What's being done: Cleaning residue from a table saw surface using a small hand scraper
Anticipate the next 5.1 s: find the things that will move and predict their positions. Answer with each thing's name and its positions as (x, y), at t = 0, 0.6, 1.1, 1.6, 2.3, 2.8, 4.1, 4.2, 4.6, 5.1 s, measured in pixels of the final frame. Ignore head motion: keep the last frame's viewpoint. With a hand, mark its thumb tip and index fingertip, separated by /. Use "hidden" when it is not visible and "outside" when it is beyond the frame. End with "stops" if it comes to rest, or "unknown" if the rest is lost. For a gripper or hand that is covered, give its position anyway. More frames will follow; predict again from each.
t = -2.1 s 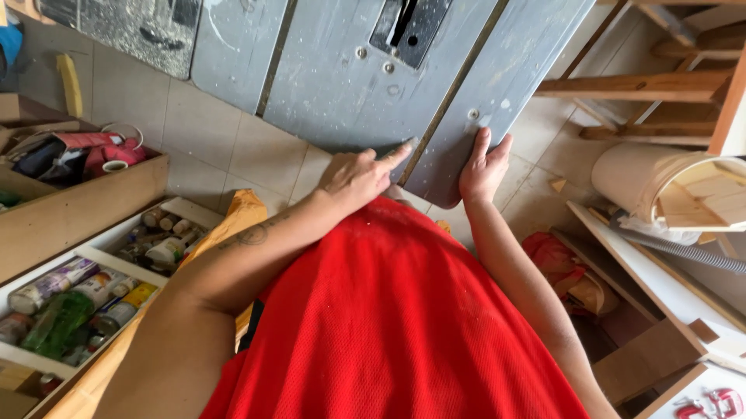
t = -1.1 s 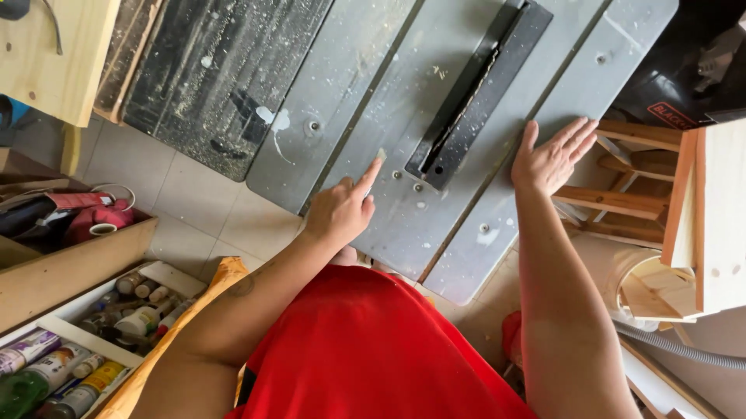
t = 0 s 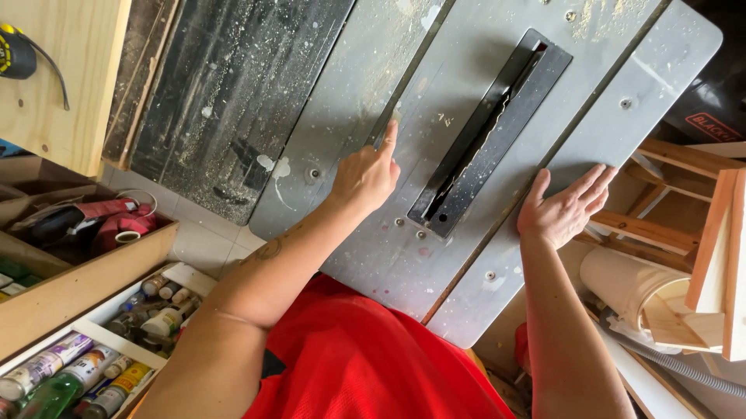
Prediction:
small metal scraper blade: (390, 125) (393, 118) (392, 122) (413, 110) (412, 114) (456, 129) (474, 116) (467, 123) (475, 115) (481, 110)
left hand: (394, 160)/(392, 116) (399, 157)/(393, 115) (399, 158)/(394, 114) (417, 152)/(414, 105) (418, 153)/(413, 106) (430, 162)/(456, 115) (474, 122)/(454, 136) (468, 132)/(451, 138) (475, 129)/(464, 131) (466, 140)/(487, 114)

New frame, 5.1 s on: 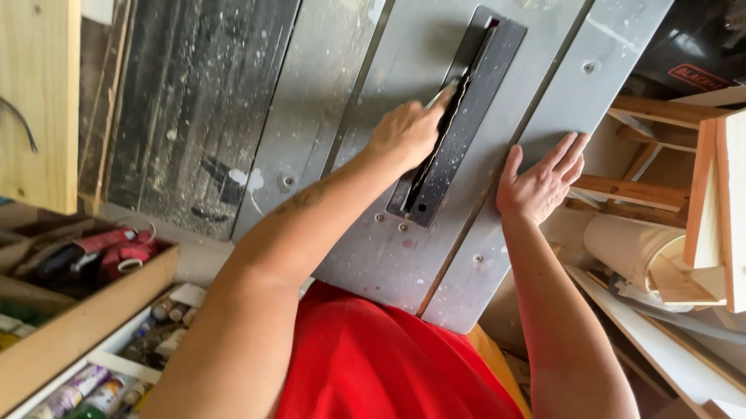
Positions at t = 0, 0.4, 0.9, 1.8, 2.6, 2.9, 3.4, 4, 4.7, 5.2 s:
small metal scraper blade: (442, 95) (445, 95) (362, 33) (369, 32) (370, 18) (373, 17) (375, 24) (378, 11) (357, 85) (351, 118)
left hand: (431, 127)/(450, 99) (436, 121)/(450, 90) (367, 78)/(366, 32) (356, 75)/(366, 30) (358, 65)/(369, 15) (361, 62)/(372, 13) (362, 62)/(375, 15) (362, 56)/(378, 4) (349, 124)/(357, 87) (350, 157)/(354, 111)

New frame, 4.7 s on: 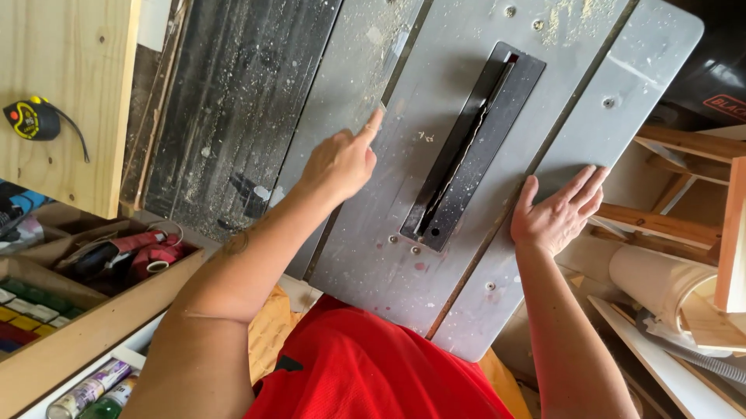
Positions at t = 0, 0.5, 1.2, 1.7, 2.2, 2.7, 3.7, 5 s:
small metal scraper blade: (375, 114) (370, 143) (376, 134) (391, 129) (389, 127) (390, 122) (395, 112) (406, 153)
left hand: (366, 151)/(376, 116) (367, 180)/(373, 136) (373, 171)/(379, 124) (392, 167)/(394, 119) (388, 162)/(390, 117) (382, 159)/(391, 113) (389, 153)/(394, 106) (400, 192)/(409, 152)

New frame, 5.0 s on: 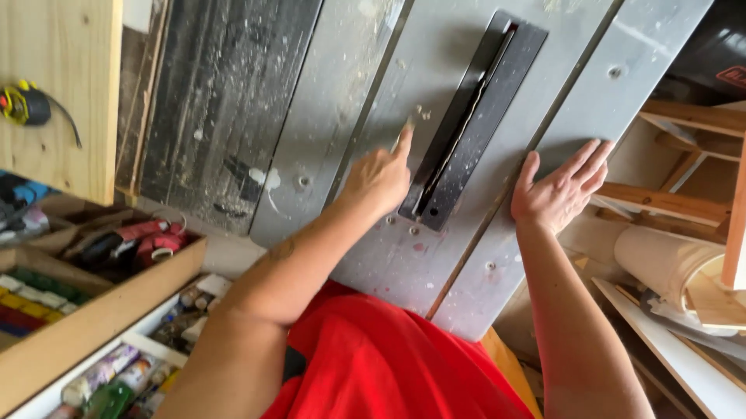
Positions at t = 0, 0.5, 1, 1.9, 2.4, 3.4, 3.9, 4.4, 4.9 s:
small metal scraper blade: (403, 133) (394, 134) (407, 130) (386, 171) (399, 170) (361, 166) (355, 179) (349, 175) (348, 189)
left hand: (398, 173)/(406, 132) (392, 170)/(397, 123) (401, 170)/(406, 121) (388, 205)/(389, 157) (399, 205)/(402, 157) (366, 208)/(362, 160) (360, 215)/(357, 169) (356, 213)/(350, 169) (354, 223)/(352, 182)

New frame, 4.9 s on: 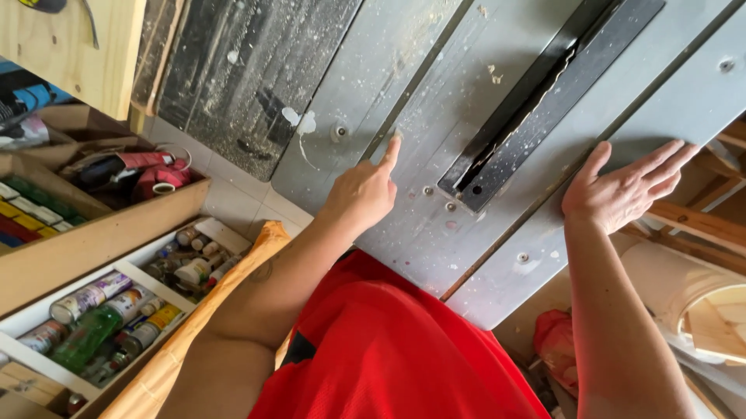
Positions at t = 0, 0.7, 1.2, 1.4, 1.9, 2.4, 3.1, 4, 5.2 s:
small metal scraper blade: (392, 141) (407, 118) (397, 130) (389, 142) (404, 128) (423, 167) (434, 158) (431, 163) (399, 216)
left hand: (391, 179)/(396, 134) (400, 165)/(407, 118) (396, 171)/(402, 123) (388, 178)/(396, 129) (402, 175)/(408, 124) (416, 210)/(428, 161) (428, 195)/(443, 148) (427, 199)/(440, 148) (383, 249)/(403, 216)

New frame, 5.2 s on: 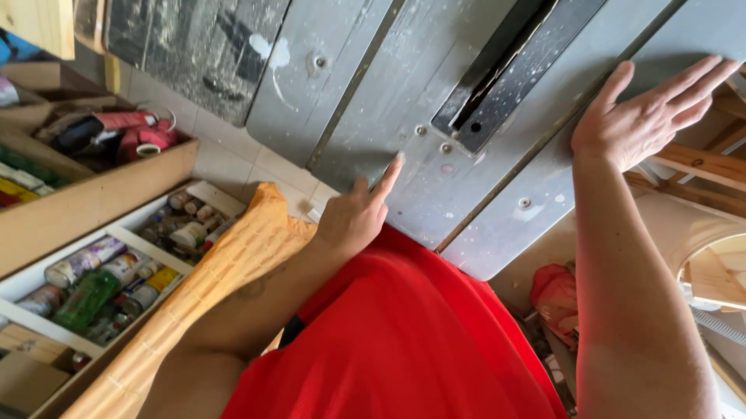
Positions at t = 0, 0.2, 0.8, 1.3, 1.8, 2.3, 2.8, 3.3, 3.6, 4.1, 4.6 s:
small metal scraper blade: (392, 166) (387, 171) (394, 167) (380, 183) (368, 185) (357, 164) (360, 153) (360, 156) (362, 152) (355, 129) (355, 122)
left hand: (376, 203)/(396, 165) (376, 203)/(395, 165) (382, 204)/(399, 162) (369, 218)/(384, 177) (366, 222)/(370, 184) (356, 197)/(360, 158) (364, 187)/(365, 148) (361, 186)/(365, 148) (364, 185)/(367, 145) (363, 165)/(358, 124) (359, 160)/(357, 114)

